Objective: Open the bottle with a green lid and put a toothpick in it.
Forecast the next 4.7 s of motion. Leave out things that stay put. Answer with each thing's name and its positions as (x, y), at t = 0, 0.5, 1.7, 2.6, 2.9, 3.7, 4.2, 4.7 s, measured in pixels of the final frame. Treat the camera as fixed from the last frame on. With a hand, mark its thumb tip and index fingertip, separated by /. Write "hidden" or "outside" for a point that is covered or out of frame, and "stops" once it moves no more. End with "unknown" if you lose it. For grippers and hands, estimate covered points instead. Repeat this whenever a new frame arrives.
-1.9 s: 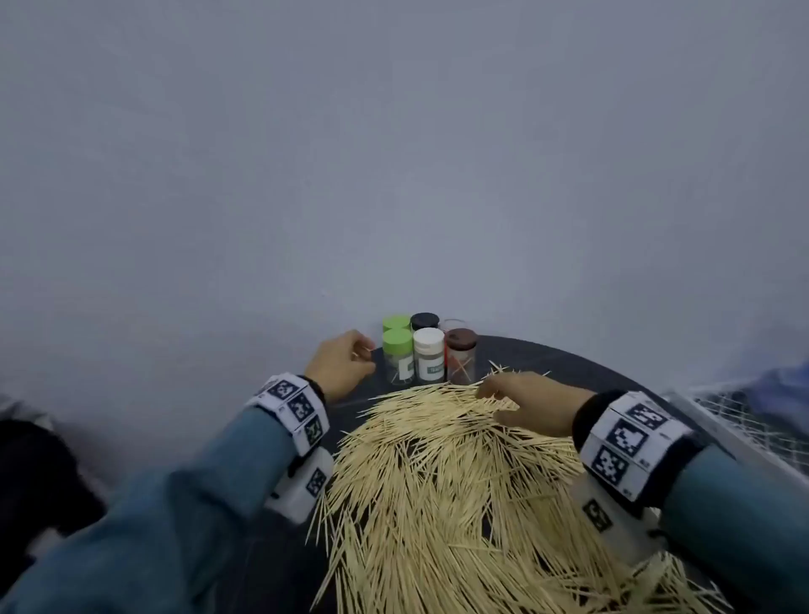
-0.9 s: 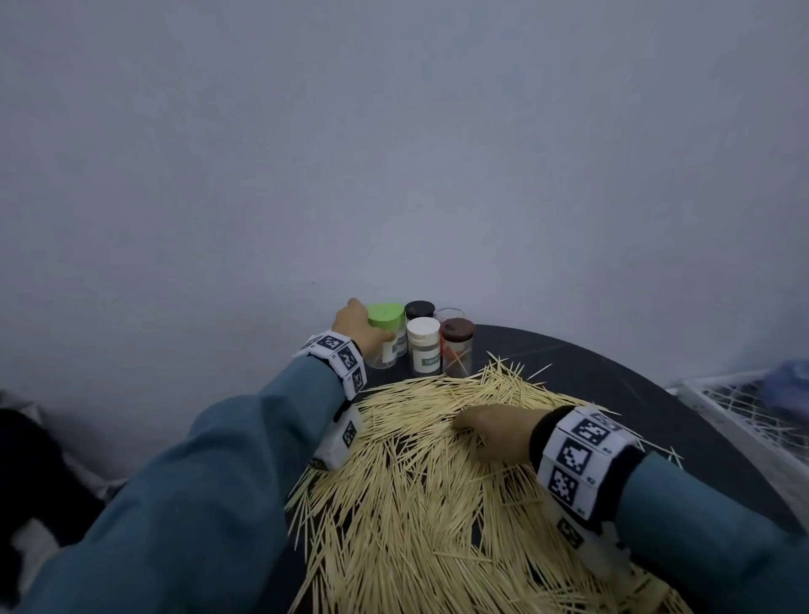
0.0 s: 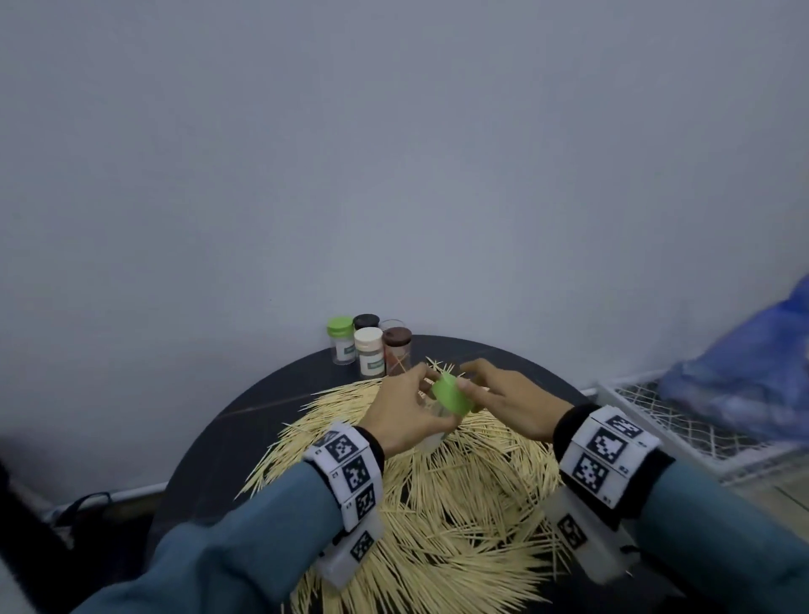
clear plastic bottle: (436, 424) (459, 431) (461, 429) (440, 422) (435, 415) (426, 416) (407, 394) (411, 422)
green bottle lid: (451, 394) (473, 394) (599, 481) hidden hidden hidden hidden hidden
bunch of toothpicks: hidden hidden hidden hidden hidden (490, 437) (449, 370) (438, 331)
left hand: (459, 416)/(444, 376) (487, 427)/(466, 390) (475, 427)/(466, 386) (455, 417)/(445, 380) (449, 410)/(439, 376) (439, 412)/(430, 377) (418, 390)/(409, 360) (424, 412)/(416, 380)
right hand: (454, 378)/(456, 367) (459, 401)/(464, 381) (557, 454)/(570, 456) (484, 458)/(494, 444) (481, 442)/(480, 453) (472, 434)/(473, 443) (447, 378)/(445, 384) (433, 326)/(420, 332)

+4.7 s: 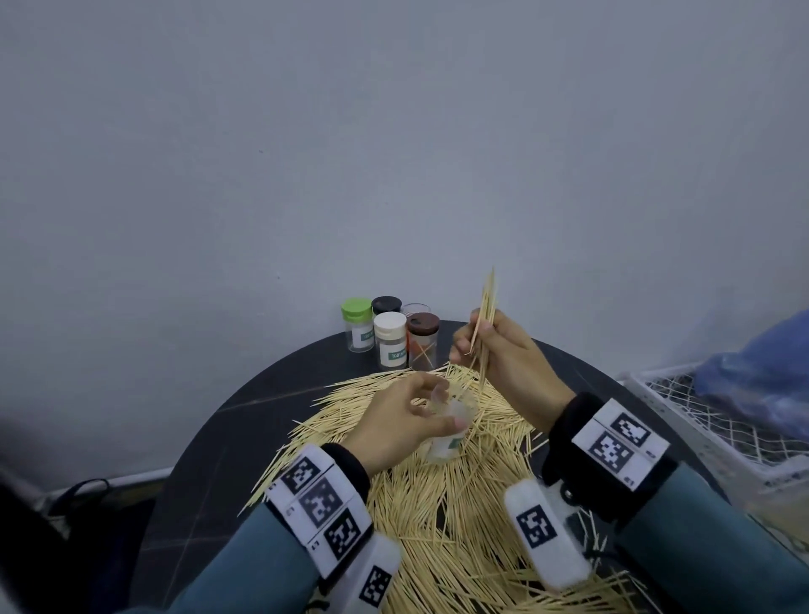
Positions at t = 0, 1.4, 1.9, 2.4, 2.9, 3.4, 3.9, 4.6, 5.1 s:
clear plastic bottle: (446, 428) (439, 402) (443, 405) (440, 403) (439, 405) (438, 416) (453, 435) (437, 406) (423, 396)
bunch of toothpicks: hidden hidden hidden hidden (494, 456) (503, 372) (478, 371) (441, 390) hidden
left hand: (464, 419)/(452, 379) (465, 422)/(444, 367) (466, 419)/(454, 375) (459, 418)/(450, 376) (459, 420)/(448, 376) (461, 426)/(449, 381) (481, 425)/(469, 388) (467, 411)/(450, 369) (456, 421)/(440, 365)
right hand: (478, 316)/(463, 323) (484, 486)/(513, 468) (500, 472)/(509, 453) (488, 441)/(488, 462) (478, 438)/(472, 443) (494, 356)/(490, 349) (481, 342)/(468, 344) (453, 377)/(448, 368) (439, 401)/(440, 400)

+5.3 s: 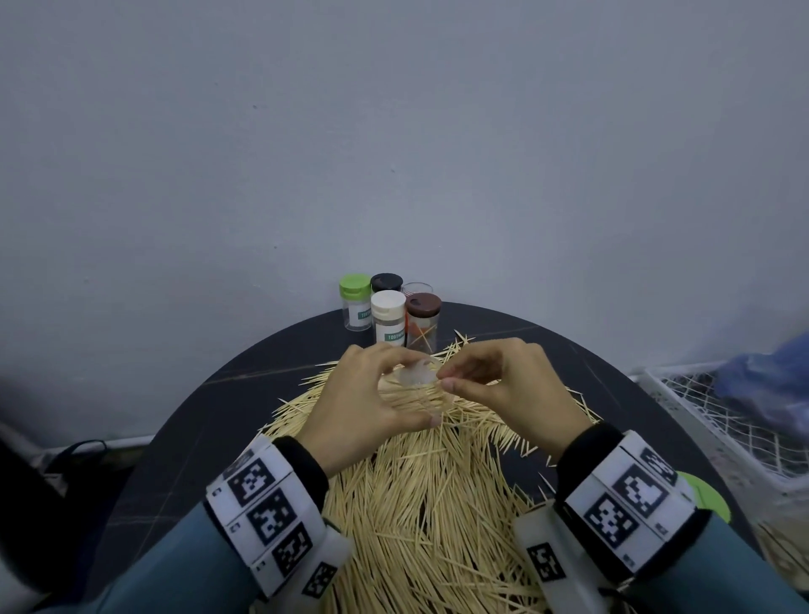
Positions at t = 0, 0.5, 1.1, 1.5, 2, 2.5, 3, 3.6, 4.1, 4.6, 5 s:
clear plastic bottle: (418, 386) (412, 389) (423, 395) (417, 393) (426, 387) (425, 395) (427, 417) (443, 426) (443, 432) (442, 430) (431, 414)
bunch of toothpicks: hidden hidden hidden hidden (505, 446) (492, 406) (529, 323) (504, 349) (457, 381) (456, 388) hidden
left hand: (445, 417)/(435, 356) (444, 414)/(427, 356) (455, 423)/(438, 363) (450, 420)/(435, 362) (459, 414)/(446, 355) (458, 423)/(435, 366) (461, 445)/(444, 389) (479, 435)/(458, 386) (478, 414)/(459, 394) (480, 418)/(455, 384) (467, 418)/(446, 366)
right hand: (435, 383)/(434, 377) (460, 422)/(483, 421) (460, 491)/(474, 457) (469, 455)/(489, 453) (477, 428)/(486, 436) (469, 386)/(476, 388) (509, 311)/(507, 318) (490, 331)/(477, 337) (450, 357)/(422, 356) (458, 358)/(450, 359) (455, 366)/(425, 345)

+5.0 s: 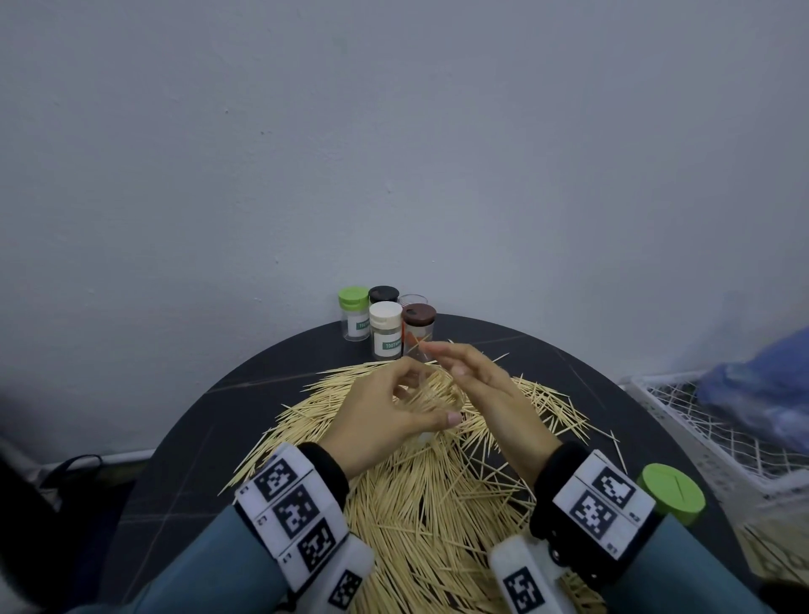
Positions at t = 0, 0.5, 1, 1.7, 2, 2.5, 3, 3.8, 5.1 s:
clear plastic bottle: (429, 410) (420, 395) (414, 392) (419, 393) (418, 387) (395, 364) (395, 355) (397, 361) (414, 407)
bunch of toothpicks: hidden hidden hidden hidden hidden hidden hidden (456, 438) (493, 320)
left hand: (462, 412)/(441, 366) (451, 416)/(431, 367) (448, 424)/(430, 365) (454, 427)/(437, 364) (453, 418)/(432, 360) (426, 386)/(404, 338) (423, 381)/(399, 332) (426, 382)/(402, 336) (443, 423)/(426, 373)
right hand: (450, 366)/(422, 347) (447, 381)/(439, 366) (437, 397)/(442, 392) (437, 397)/(437, 395) (455, 384)/(458, 388) (412, 423)/(455, 433) (424, 439)/(451, 425) (452, 433)/(443, 431) (478, 332)/(474, 327)

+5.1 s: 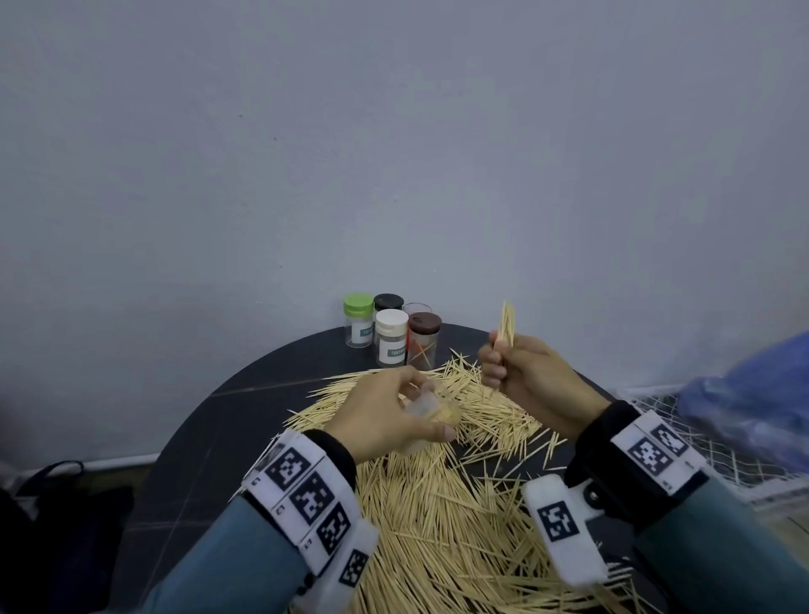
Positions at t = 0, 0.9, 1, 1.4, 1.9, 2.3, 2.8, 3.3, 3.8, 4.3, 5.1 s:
clear plastic bottle: (430, 414) (435, 422) (434, 421) (423, 393) (418, 391) (430, 387) (450, 407) (451, 424) (449, 421) (457, 429) (449, 417)
bunch of toothpicks: (507, 330) (444, 385) (442, 387) hidden hidden hidden hidden hidden hidden hidden hidden
left hand: (460, 429)/(440, 380) (472, 412)/(447, 388) (470, 414)/(446, 387) (455, 423)/(430, 369) (451, 418)/(425, 362) (462, 411)/(433, 359) (494, 435)/(457, 377) (496, 447)/(464, 385) (493, 443)/(460, 382) (500, 459)/(465, 394) (485, 438)/(454, 383)
right hand: (491, 341)/(489, 337) (452, 357)/(427, 370) (449, 361)/(420, 363) (431, 380)/(433, 367) (435, 383)/(437, 378) (454, 364)/(454, 356) (605, 598)/(597, 482) outside/(609, 570) (520, 528)/(559, 537) outside/(532, 555) (488, 558)/(485, 502)

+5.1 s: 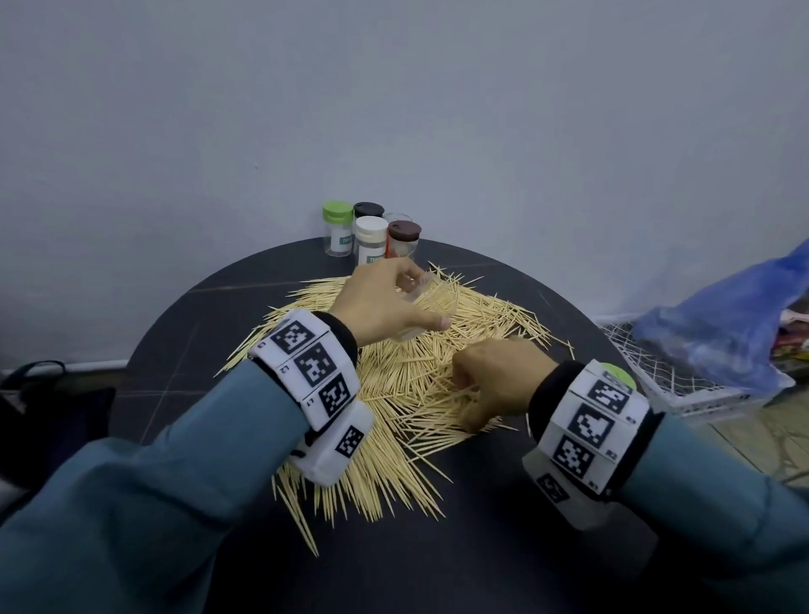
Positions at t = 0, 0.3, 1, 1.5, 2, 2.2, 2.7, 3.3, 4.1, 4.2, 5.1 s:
clear plastic bottle: (423, 305) (419, 309) (415, 312) (417, 310) (411, 302) (402, 294) (394, 290) (419, 318) (412, 314) stops
bunch of toothpicks: hidden hidden hidden hidden (466, 367) (466, 361) (472, 266) (461, 251) (429, 280) (429, 283) hidden
left hand: (455, 321)/(430, 277) (452, 325)/(427, 283) (448, 326)/(425, 283) (448, 325)/(424, 284) (443, 318)/(418, 275) (435, 307)/(408, 264) (430, 299)/(402, 265) (452, 317)/(430, 291) (446, 303)/(422, 279) (443, 307)/(421, 283) (441, 307)/(417, 277)
right hand: (451, 422)/(451, 382) (440, 412)/(441, 388) (433, 403)/(440, 386) (440, 383)/(444, 366) (451, 361)/(456, 371) (464, 355)/(447, 375) (462, 267)/(462, 271) (460, 231)/(447, 235) (446, 247)/(419, 284) (451, 245)/(431, 290) (426, 285)/(416, 268)

